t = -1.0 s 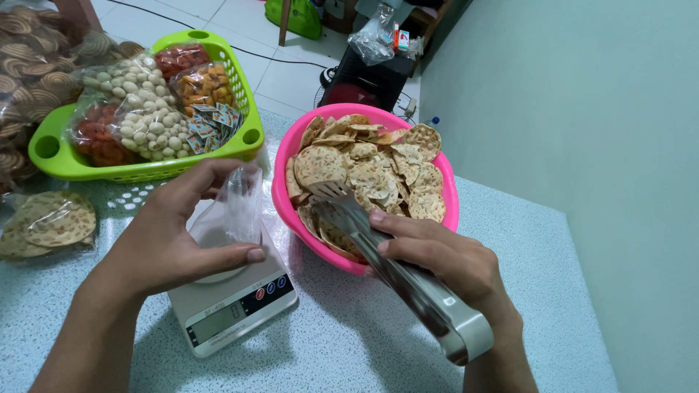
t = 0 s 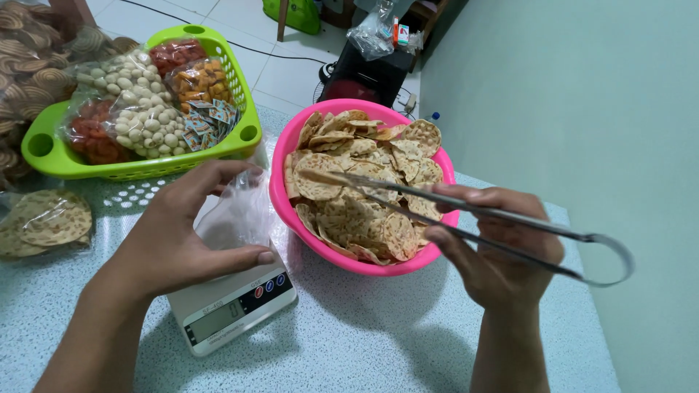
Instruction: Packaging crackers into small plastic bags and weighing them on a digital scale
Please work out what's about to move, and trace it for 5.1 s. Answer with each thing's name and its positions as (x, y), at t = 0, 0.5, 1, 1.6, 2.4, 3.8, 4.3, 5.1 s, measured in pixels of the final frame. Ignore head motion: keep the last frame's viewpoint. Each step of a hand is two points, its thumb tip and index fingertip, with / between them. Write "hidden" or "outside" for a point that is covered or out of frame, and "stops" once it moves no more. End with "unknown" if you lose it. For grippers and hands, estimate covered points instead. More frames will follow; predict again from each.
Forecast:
metal tongs: (470, 218) (459, 211) (423, 222) (522, 201) (540, 182) (521, 203) (545, 169) (539, 158)
small clear plastic bag: (245, 210) (272, 225) (308, 245) (239, 194) (246, 207) (239, 203) (149, 168) (164, 152)
round speckled cracker: (323, 177) (292, 226) (259, 216) (221, 204) (232, 212) (227, 212) hidden hidden
round speckled cracker: hidden (374, 180) (374, 180) (374, 180) (365, 177) (246, 200) (162, 177) hidden
left hand: (271, 261)/(260, 173) (309, 250)/(286, 192) (315, 247)/(320, 217) (256, 222)/(235, 159) (273, 230)/(252, 168) (282, 215)/(244, 166) (115, 146)/(151, 125) (201, 173)/(178, 123)
right hand: (429, 238)/(474, 202) (451, 214)/(466, 183) (399, 229)/(424, 199) (483, 217)/(513, 173) (529, 177)/(548, 158) (520, 204)/(539, 177) (531, 181)/(551, 145) (550, 152)/(561, 151)

